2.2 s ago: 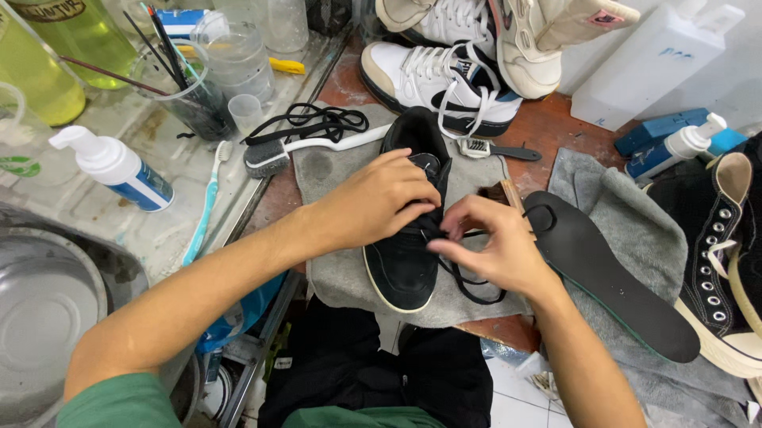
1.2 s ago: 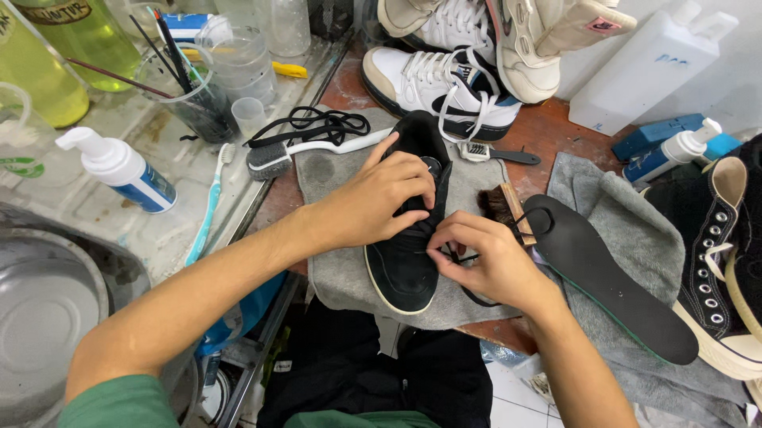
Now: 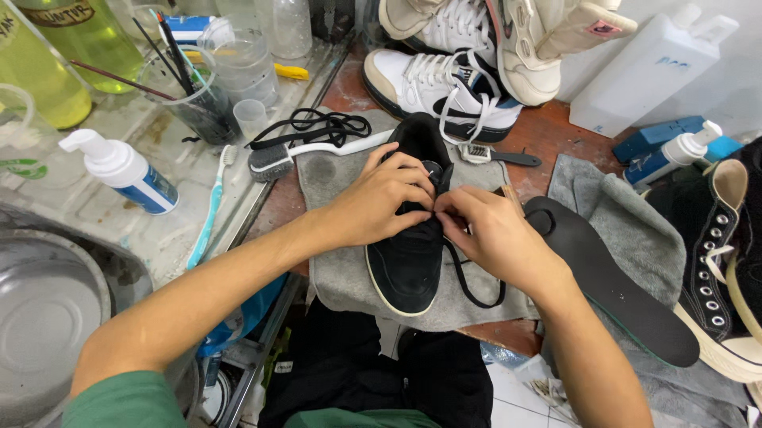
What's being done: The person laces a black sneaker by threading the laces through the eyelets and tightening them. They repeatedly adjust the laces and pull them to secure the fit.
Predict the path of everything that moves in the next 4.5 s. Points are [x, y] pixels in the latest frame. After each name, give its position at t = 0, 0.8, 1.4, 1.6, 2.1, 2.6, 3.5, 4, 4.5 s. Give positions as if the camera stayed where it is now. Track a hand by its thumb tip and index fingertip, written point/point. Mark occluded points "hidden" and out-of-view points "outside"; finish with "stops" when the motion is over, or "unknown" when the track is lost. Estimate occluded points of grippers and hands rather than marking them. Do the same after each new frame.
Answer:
black shoelace: [438, 222] [436, 222] [429, 217] [432, 211] [421, 218] [446, 211] [431, 217] [422, 219] [467, 188]
left hand: [428, 216]/[429, 212] [414, 143]/[432, 136] [413, 137]/[421, 157] [436, 169]/[439, 171] [427, 161]/[438, 164] [432, 204]/[420, 191] [407, 130]/[405, 145] [424, 143]/[407, 130] [444, 236]/[454, 199]
right hand: [443, 213]/[440, 210] [452, 201]/[451, 199] [431, 231]/[427, 224] [435, 222]/[439, 221] [421, 237]/[432, 228] [441, 216]/[464, 215] [451, 214]/[461, 212] [433, 208]/[430, 203] [495, 166]/[481, 165]

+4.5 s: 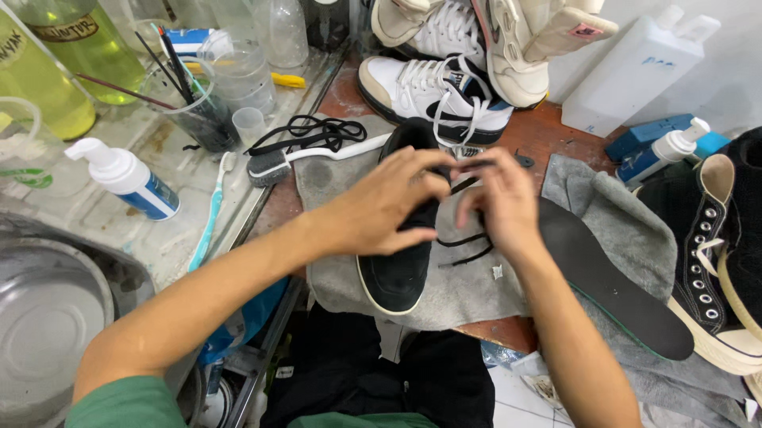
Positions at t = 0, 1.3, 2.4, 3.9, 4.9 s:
black shoelace: [457, 190] [407, 205] [421, 210] [397, 228] [396, 236]
left hand: [436, 237]/[444, 201] [400, 210]/[414, 190] [399, 162]/[414, 158] [377, 172]/[391, 160] [384, 214]/[386, 209]
right hand: [484, 169]/[470, 168] [413, 213]/[413, 212] [469, 189]/[462, 215] [426, 239]/[425, 237] [394, 212]/[393, 210]

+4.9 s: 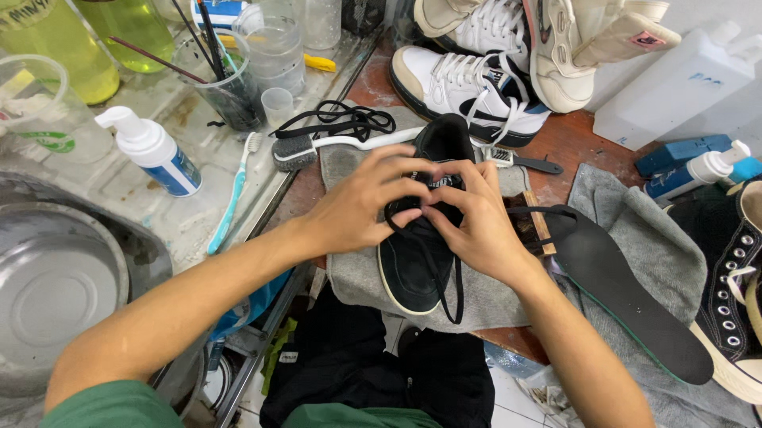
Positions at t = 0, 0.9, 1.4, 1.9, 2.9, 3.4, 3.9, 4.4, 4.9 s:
black Puma sneaker: [424, 218] [428, 219] [428, 220] [431, 219] [439, 213] [441, 218] [441, 214] stops
black shoelace: [426, 233] [428, 218] [467, 200] [463, 241] [463, 229] [446, 215] [446, 211] [439, 197] [434, 210]
left hand: [420, 210]/[424, 205] [409, 221]/[417, 212] [412, 218]/[427, 198] [436, 214]/[431, 208] [463, 278]/[476, 272] [429, 181]/[434, 172] [434, 173]/[438, 188] [432, 191]/[446, 180] [413, 164]/[417, 169]
right hand: [428, 208]/[428, 207] [438, 216]/[439, 201] [562, 180]/[563, 202] [459, 173]/[468, 162] [473, 157]/[468, 144] [492, 157]/[481, 188] [485, 160]/[491, 187] [461, 174]/[459, 195] [446, 187]/[449, 194]

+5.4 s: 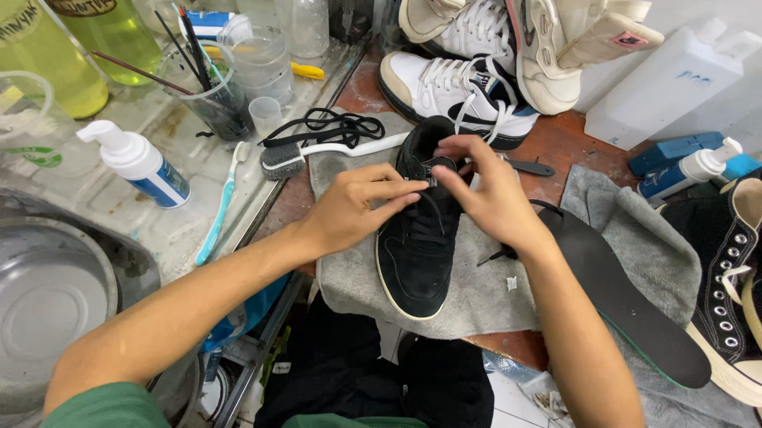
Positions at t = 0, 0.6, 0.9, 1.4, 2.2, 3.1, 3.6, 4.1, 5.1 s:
black shoelace: [429, 207] [433, 218] [435, 218] [435, 218] [434, 219] [437, 220] [433, 218] [462, 206] [467, 204]
left hand: [417, 197]/[428, 187] [420, 206]/[426, 202] [424, 208]/[424, 205] [421, 211]/[416, 207] [424, 208]/[423, 203] [434, 217]/[433, 209] [429, 219]/[433, 209] [427, 225]/[428, 202] [429, 224]/[437, 194]
right hand: [438, 169]/[441, 144] [440, 184]/[443, 185] [441, 185]/[448, 191] [445, 187]/[450, 189] [447, 188]/[451, 190] [438, 188]/[438, 183] [444, 217]/[450, 210] [606, 147]/[602, 162] [620, 154]/[589, 167]

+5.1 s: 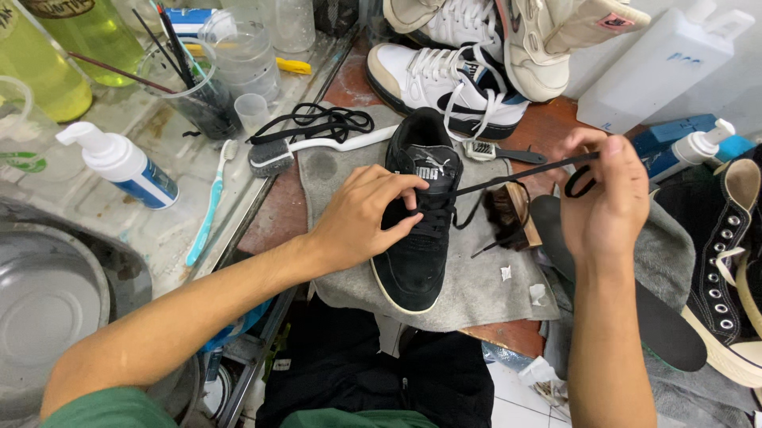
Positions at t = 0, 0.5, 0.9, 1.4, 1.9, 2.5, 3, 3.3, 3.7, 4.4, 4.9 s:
black shoelace: [456, 195] [454, 199] [439, 209] [450, 203] [468, 190] [466, 196] [488, 208] [477, 219] [477, 201] [471, 199] [460, 208]
left hand: [419, 217]/[425, 186] [426, 208]/[429, 154] [447, 162]/[443, 151] [452, 154]/[454, 153] [465, 180]/[477, 174] [479, 183]/[490, 178] [491, 210]/[505, 207] [478, 211]/[500, 182] [464, 172]/[479, 163] [459, 183]/[465, 179] [440, 197]/[444, 180]
right hand: [607, 139]/[577, 154] [615, 137]/[628, 158] [453, 205]/[457, 200] [478, 198]/[485, 199] [503, 168]/[505, 162] [474, 190]/[488, 160] [498, 165]/[493, 158] [492, 171]/[490, 160] [502, 170]/[498, 161] [473, 184]/[473, 175] [465, 202]/[473, 196]

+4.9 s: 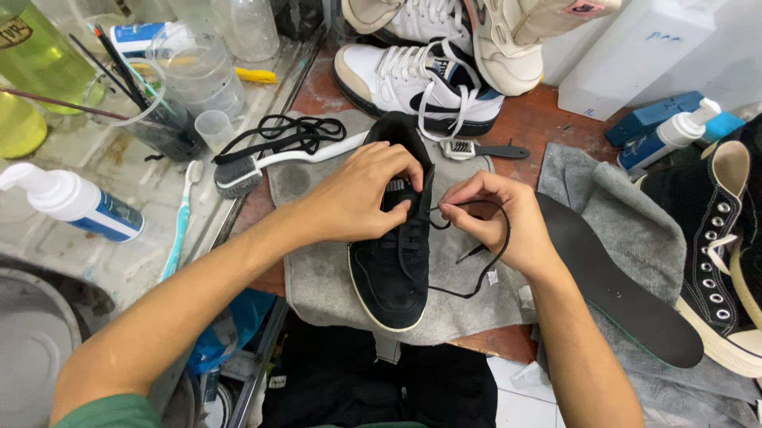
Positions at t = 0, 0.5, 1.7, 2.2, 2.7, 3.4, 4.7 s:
black shoelace: [436, 219] [432, 223] [425, 214] [427, 221] [421, 217] [409, 215] [424, 192]
left hand: [414, 210]/[416, 192] [413, 213]/[415, 202] [416, 196]/[413, 192] [382, 127]/[381, 120] [377, 103]/[380, 124] [395, 160]/[400, 154] [408, 156]/[410, 139]
right hand: [440, 212]/[448, 205] [434, 217]/[446, 214] [444, 207]/[442, 206] [442, 220]/[441, 217] [436, 220]/[434, 215] [419, 184]/[411, 183] [435, 209]/[427, 200]

